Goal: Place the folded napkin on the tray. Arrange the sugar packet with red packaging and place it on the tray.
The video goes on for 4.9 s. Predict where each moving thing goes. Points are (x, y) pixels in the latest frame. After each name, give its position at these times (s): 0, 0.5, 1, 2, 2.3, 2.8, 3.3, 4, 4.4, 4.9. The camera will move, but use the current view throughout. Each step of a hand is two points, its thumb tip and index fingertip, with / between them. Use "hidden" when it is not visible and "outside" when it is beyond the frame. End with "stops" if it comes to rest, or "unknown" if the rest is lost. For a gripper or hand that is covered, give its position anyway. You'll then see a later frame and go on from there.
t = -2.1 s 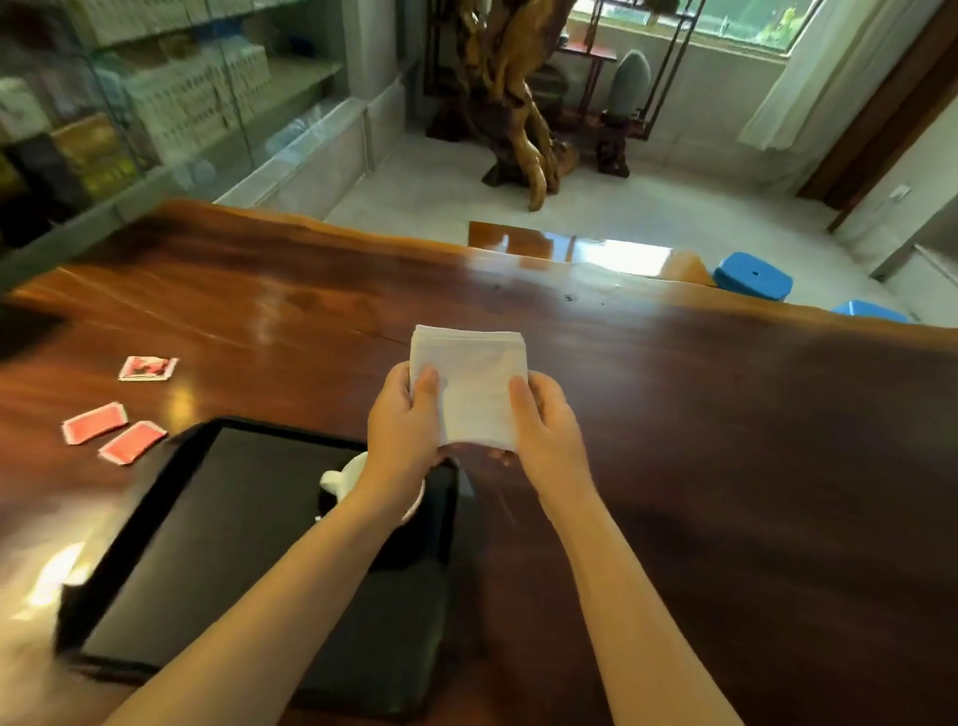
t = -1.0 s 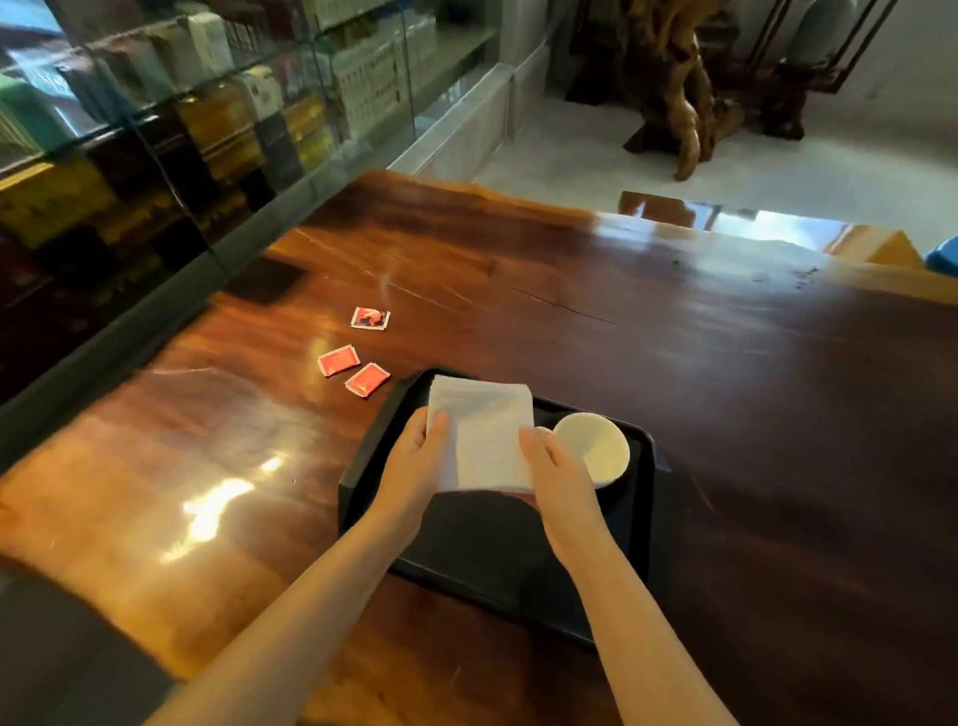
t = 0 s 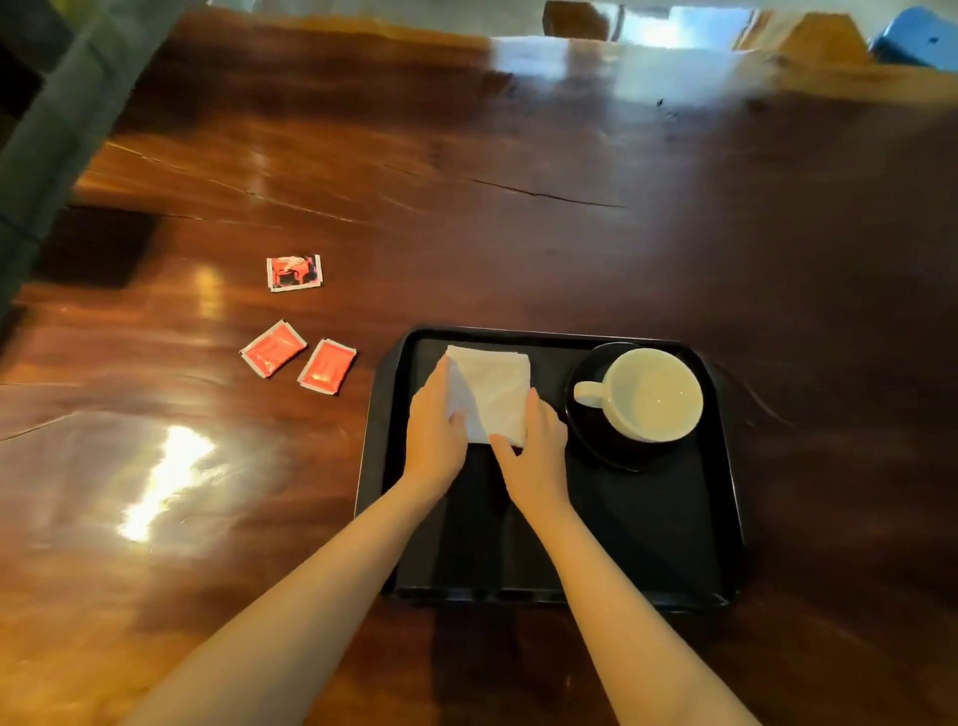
red sugar packet: (272, 349) (272, 349) (272, 349) (273, 354) (262, 367) (273, 372) (268, 387) (246, 419) (300, 471) (320, 531)
red sugar packet: (326, 367) (326, 367) (326, 367) (316, 368) (287, 353) (286, 352) (276, 361) (241, 375) (302, 423) (326, 487)
red sugar packet: (293, 271) (293, 271) (293, 271) (293, 271) (293, 271) (294, 271) (296, 287) (303, 342) (353, 392) (368, 478)
left hand: (458, 397)/(445, 356) (447, 404)/(438, 364) (290, 410)/(294, 375) (248, 353)/(251, 329) (237, 342)/(247, 329) (257, 348)/(266, 332) (248, 369)/(255, 356) (218, 390)/(222, 363) (275, 441)/(284, 407) (304, 486)/(329, 458)
right hand: (497, 429)/(530, 384) (495, 439)/(521, 385) (416, 394)/(421, 356) (298, 356)/(310, 338) (273, 339)/(282, 321) (293, 276)/(294, 237) (294, 268)/(300, 270) (313, 317)/(303, 305) (358, 359)/(347, 325) (334, 438)/(316, 401)

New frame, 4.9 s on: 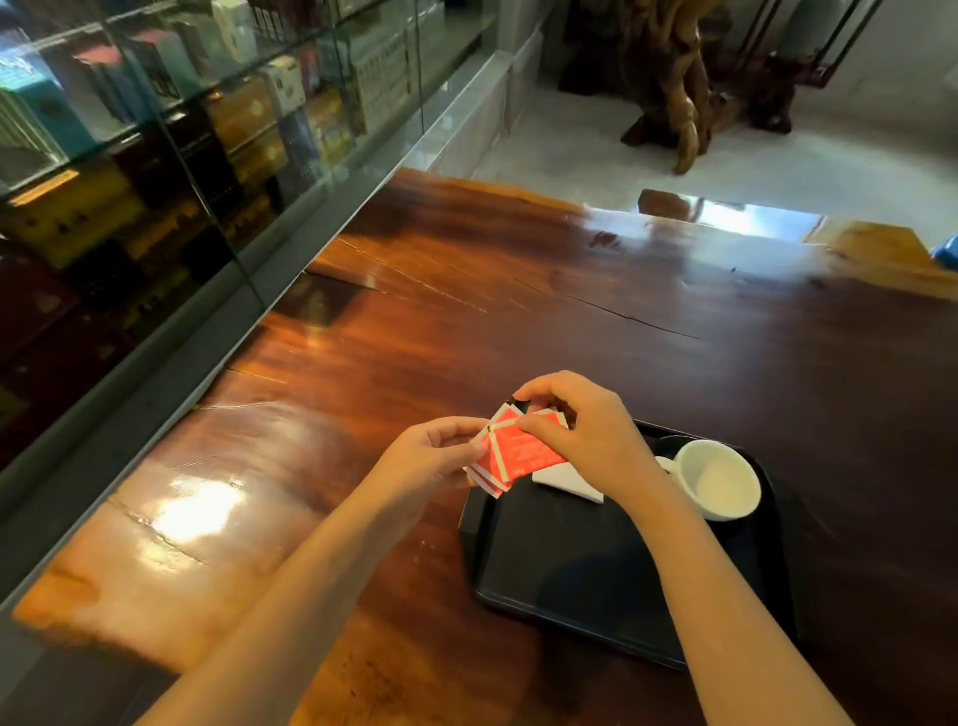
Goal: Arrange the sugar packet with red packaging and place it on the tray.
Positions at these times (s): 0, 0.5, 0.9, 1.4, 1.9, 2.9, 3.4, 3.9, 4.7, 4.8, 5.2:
red sugar packet: (486, 476) (523, 448) (581, 475) (624, 567) (643, 582) (629, 582) (620, 583) (619, 579) (636, 581) stops
red sugar packet: (495, 449) (526, 445) (566, 458) (606, 544) (616, 566) (604, 572) stops
red sugar packet: (527, 446) (530, 441) (562, 438) (588, 521) (595, 545) (574, 563) (572, 565) stops
left hand: (490, 439)/(504, 429) (519, 458)/(535, 443) (551, 479)/(571, 485) (604, 545)/(608, 548) (600, 566)/(611, 572) (571, 554)/(558, 522) (587, 586)/(577, 529) (601, 596)/(594, 528) stops
right hand: (518, 412)/(511, 388) (555, 434)/(533, 380) (566, 465)/(564, 444) (620, 509)/(623, 510) (632, 582)/(630, 566) (624, 576)/(631, 573) (618, 578)/(623, 568) (618, 577)/(634, 562) (625, 608)/(632, 544) stops

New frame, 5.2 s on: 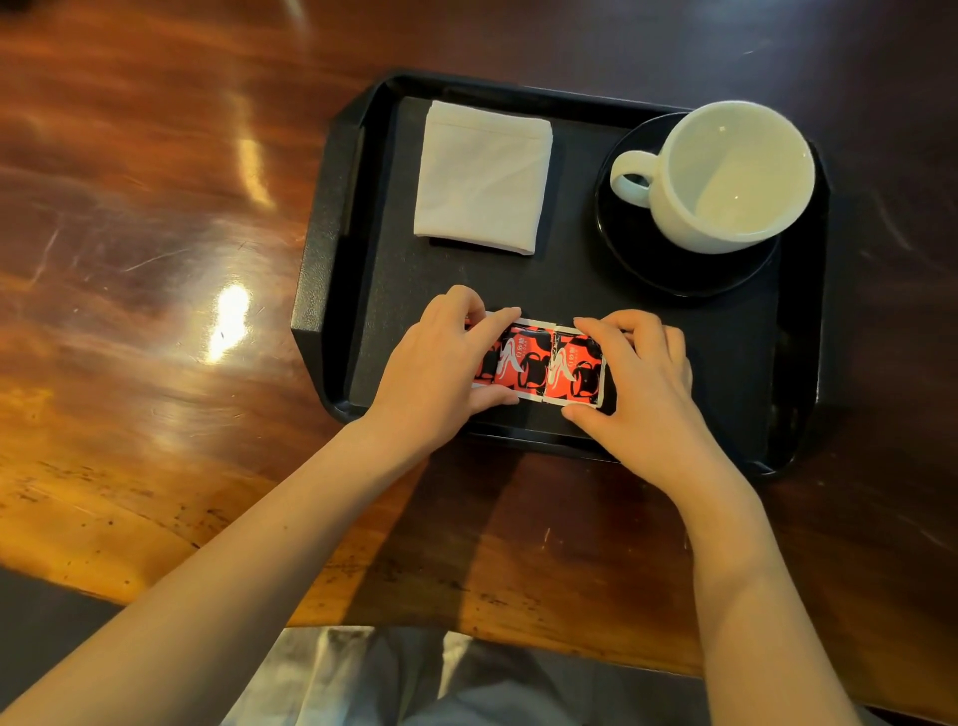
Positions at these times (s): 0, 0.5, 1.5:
left hand: (518, 391)/(510, 298) (524, 390)/(518, 290) (493, 382)/(489, 285)

